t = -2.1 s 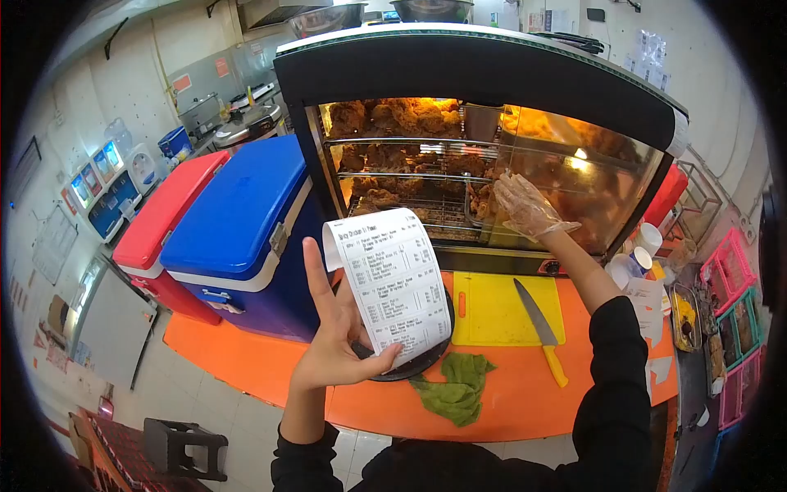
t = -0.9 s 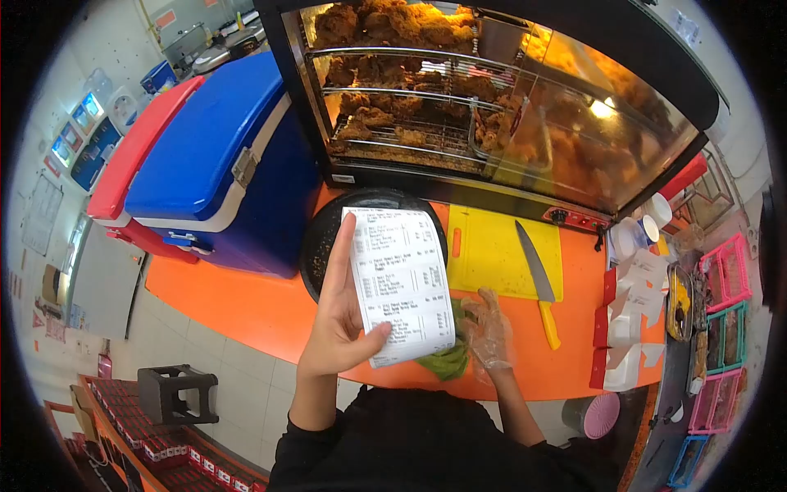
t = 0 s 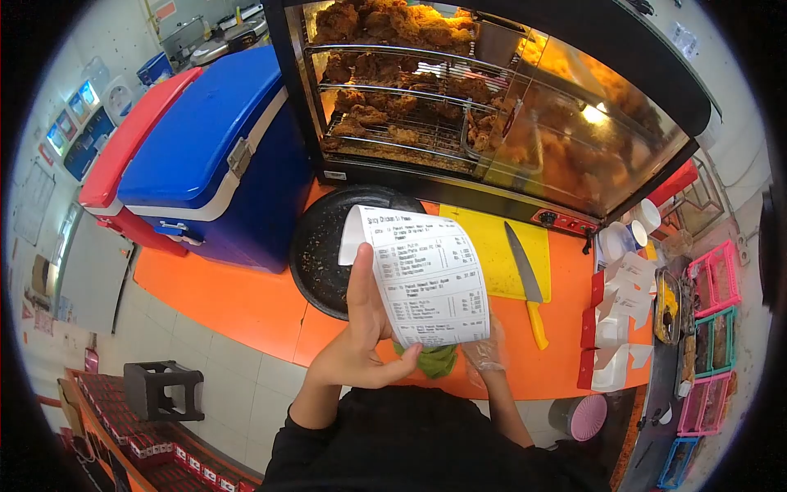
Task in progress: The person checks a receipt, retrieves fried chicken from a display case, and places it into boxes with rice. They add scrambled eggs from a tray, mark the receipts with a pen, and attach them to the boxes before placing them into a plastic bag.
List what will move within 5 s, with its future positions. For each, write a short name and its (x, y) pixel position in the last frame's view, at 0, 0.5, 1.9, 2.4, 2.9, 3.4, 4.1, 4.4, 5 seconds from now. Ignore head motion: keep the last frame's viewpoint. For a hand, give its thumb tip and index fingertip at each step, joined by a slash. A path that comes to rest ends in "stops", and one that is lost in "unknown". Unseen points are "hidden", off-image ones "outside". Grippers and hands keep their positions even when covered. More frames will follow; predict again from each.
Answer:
printed paper receipt: (423, 278) (429, 271) (287, 311) (259, 364) (255, 354) (255, 359) (255, 357) (254, 353) (252, 348)
left hand: (418, 343)/(352, 242) (419, 333)/(325, 263) (303, 346)/(295, 311) (272, 340)/(255, 353) (272, 332)/(254, 342) (272, 336)/(253, 345) (276, 339)/(255, 343) (274, 334)/(254, 339) (271, 330)/(254, 339)
right hand: (462, 321)/(467, 301) (447, 319)/(451, 301) (440, 284)/(438, 261) (425, 87)/(439, 85) (429, 79)/(446, 78) (407, 79)/(421, 66) (436, 90)/(440, 87) (449, 81)/(458, 80) (454, 74)/(463, 74)

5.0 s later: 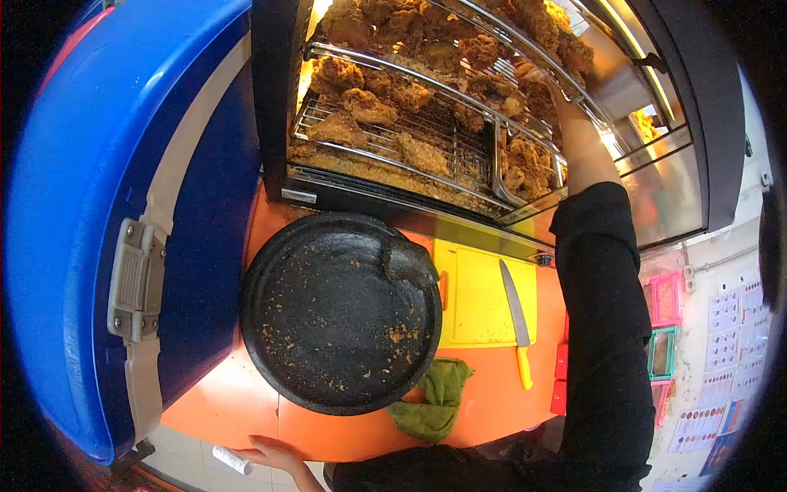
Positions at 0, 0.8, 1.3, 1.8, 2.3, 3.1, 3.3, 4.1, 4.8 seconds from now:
printed paper receipt: (231, 460) (234, 464) (236, 465) (232, 457) (315, 484) (573, 460) (495, 468) (467, 421) (295, 457)
fried chicken piece: (531, 80) (532, 110) (514, 131) (548, 342) (576, 412) (579, 399) stops
left hand: (247, 437)/(223, 440) (249, 440)/(223, 444) (252, 441)/(224, 447) (244, 436)/(221, 439) (335, 456)/(303, 459) (561, 475)/(575, 464) (491, 479)/(491, 473) (475, 425)/(472, 419) (304, 474)/(303, 457)
right hand: (510, 81)/(514, 82) (537, 118)/(541, 114) (542, 161)/(563, 122) (608, 370)/(592, 326) (606, 410)/(602, 401) (627, 394)/(629, 372) (533, 379)/(540, 354) (501, 429)/(479, 395) (369, 115)/(373, 112)

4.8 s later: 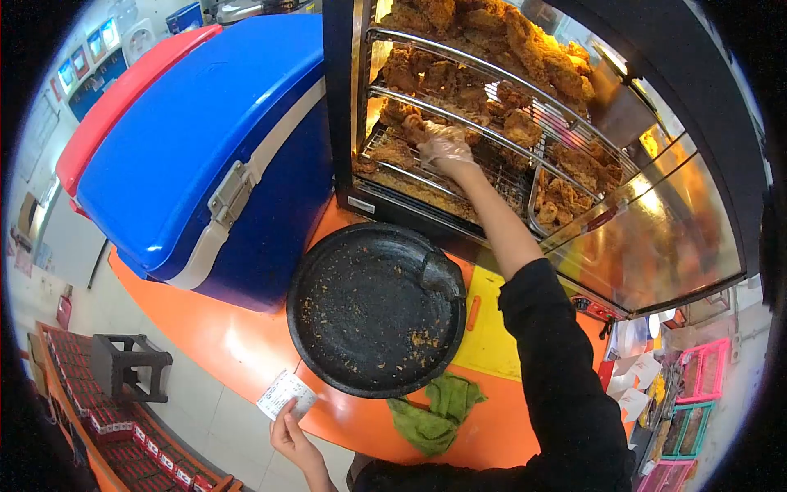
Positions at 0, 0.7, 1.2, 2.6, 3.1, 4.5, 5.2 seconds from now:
printed paper receipt: (285, 397) (356, 410) (525, 426) (607, 433) (620, 431) (495, 486) (420, 460)
fried chicken piece: (418, 129) (548, 306) (639, 426) hidden hidden (615, 425) (615, 425)
sliding glass door: (652, 228) (652, 228) (652, 228) (652, 228) (652, 228) (665, 256) (581, 149)
left hand: (285, 414)/(293, 402) (347, 429)/(355, 415) (520, 435)/(521, 420) (588, 467)/(591, 400) (602, 445)/(612, 398) outside/(472, 469) outside/(391, 450)
right hand: (420, 146)/(426, 144) (574, 310)/(554, 278) (635, 437)/(638, 424) (687, 301)/(693, 293) (692, 296)/(695, 286) (606, 244)/(614, 227) (658, 283)/(664, 275)

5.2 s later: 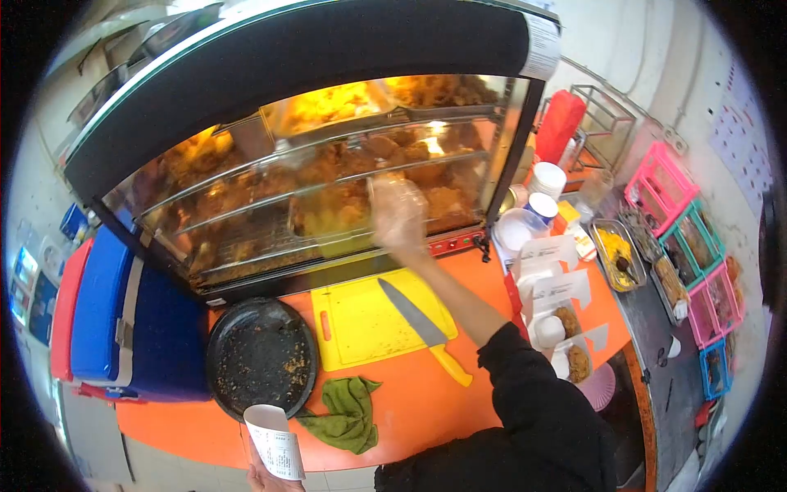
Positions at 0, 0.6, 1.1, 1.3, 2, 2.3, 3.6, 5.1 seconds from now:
printed paper receipt: (275, 443) (312, 412) (312, 399) (313, 405) (319, 427) (330, 414) (319, 410) (339, 405)
sliding glass door: (400, 166) (416, 160) (414, 160) (392, 161) (275, 195) (266, 191) stops
left hand: (249, 465)/(254, 440) (287, 429)/(288, 405) (278, 414)/(286, 390) unknown
right hand: (380, 200)/(376, 189) (494, 166)/(506, 146) (493, 160)/(501, 143) (459, 170)/(462, 148) (386, 221)/(385, 191) (485, 224)/(484, 226) (454, 240)/(464, 217) (474, 243)/(478, 226)

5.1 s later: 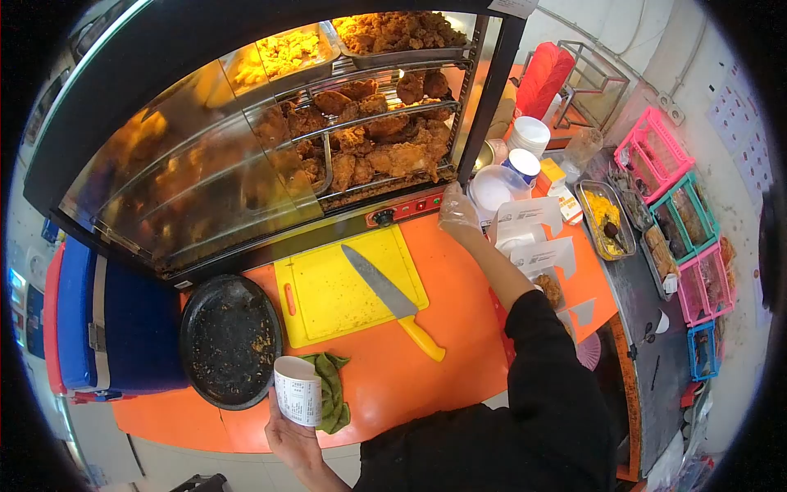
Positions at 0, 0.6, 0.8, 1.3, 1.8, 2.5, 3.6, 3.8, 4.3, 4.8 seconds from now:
printed paper receipt: (298, 392) (305, 388) (303, 391) (300, 382) (309, 367) (305, 363) (433, 329) (464, 333) (424, 381) (376, 420)
fried chicken drumstick: hidden hidden hidden hidden hidden (399, 129) (539, 238) (532, 234) stops
small fried chicken piece: hidden hidden hidden hidden hidden hidden hidden (448, 211) (439, 274) (412, 238)
left hand: (268, 418)/(273, 388) (274, 414)/(281, 382) (272, 415)/(279, 385) (267, 406)/(276, 378) (275, 389)/(285, 360) (274, 382)/(285, 356) (443, 350)/(404, 313) (471, 355)/(440, 313) (434, 397)/(405, 369) (390, 428)/(348, 415)
right hand: (445, 204)/(450, 185) (435, 208)/(440, 187) (429, 118)/(434, 124) (403, 157)/(398, 138) (378, 159)/(382, 151) (389, 123)/(404, 118) (534, 241)/(533, 237) (555, 227)/(553, 223) (435, 272)/(449, 270) (420, 219)/(416, 225)

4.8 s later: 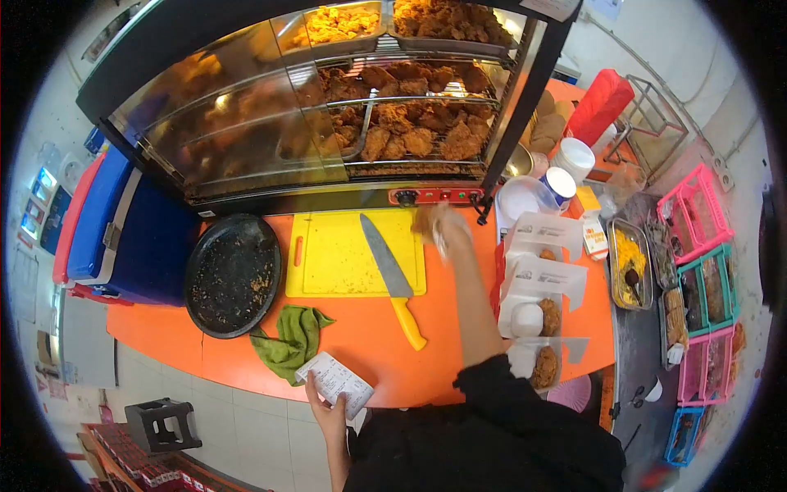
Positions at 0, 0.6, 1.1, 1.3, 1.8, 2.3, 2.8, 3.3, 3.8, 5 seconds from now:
printed paper receipt: (336, 385) (424, 382) (452, 389) (491, 406) (495, 396) (495, 396) (495, 396) (495, 396) (495, 396) hidden
sliding glass door: (252, 111) (252, 111) (252, 111) (252, 111) (244, 105) (255, 107) (253, 106) (309, 110) (472, 80) (593, 101)
black serving spoon: (632, 279) (632, 279) (632, 279) (632, 279) (632, 279) (632, 279) (632, 279) (632, 279) (633, 279) (635, 243)
left hand: (345, 398)/(312, 371) (417, 389)/(415, 350) (448, 412)/(450, 384) (489, 412)/(487, 384) (350, 132)/(315, 103) (337, 114)/(307, 92) (316, 114)/(306, 95) (353, 113)/(350, 91) (465, 116)/(462, 89) (620, 267)/(614, 258)
right hand: (436, 205)/(431, 210) (442, 357)/(437, 343) (510, 392)/(512, 385) (504, 393)/(505, 385) (534, 395)/(539, 389) (538, 391)/(541, 383) (556, 395)/(556, 385) (599, 381)/(600, 374) (639, 289)/(641, 281) (643, 257)/(645, 242)

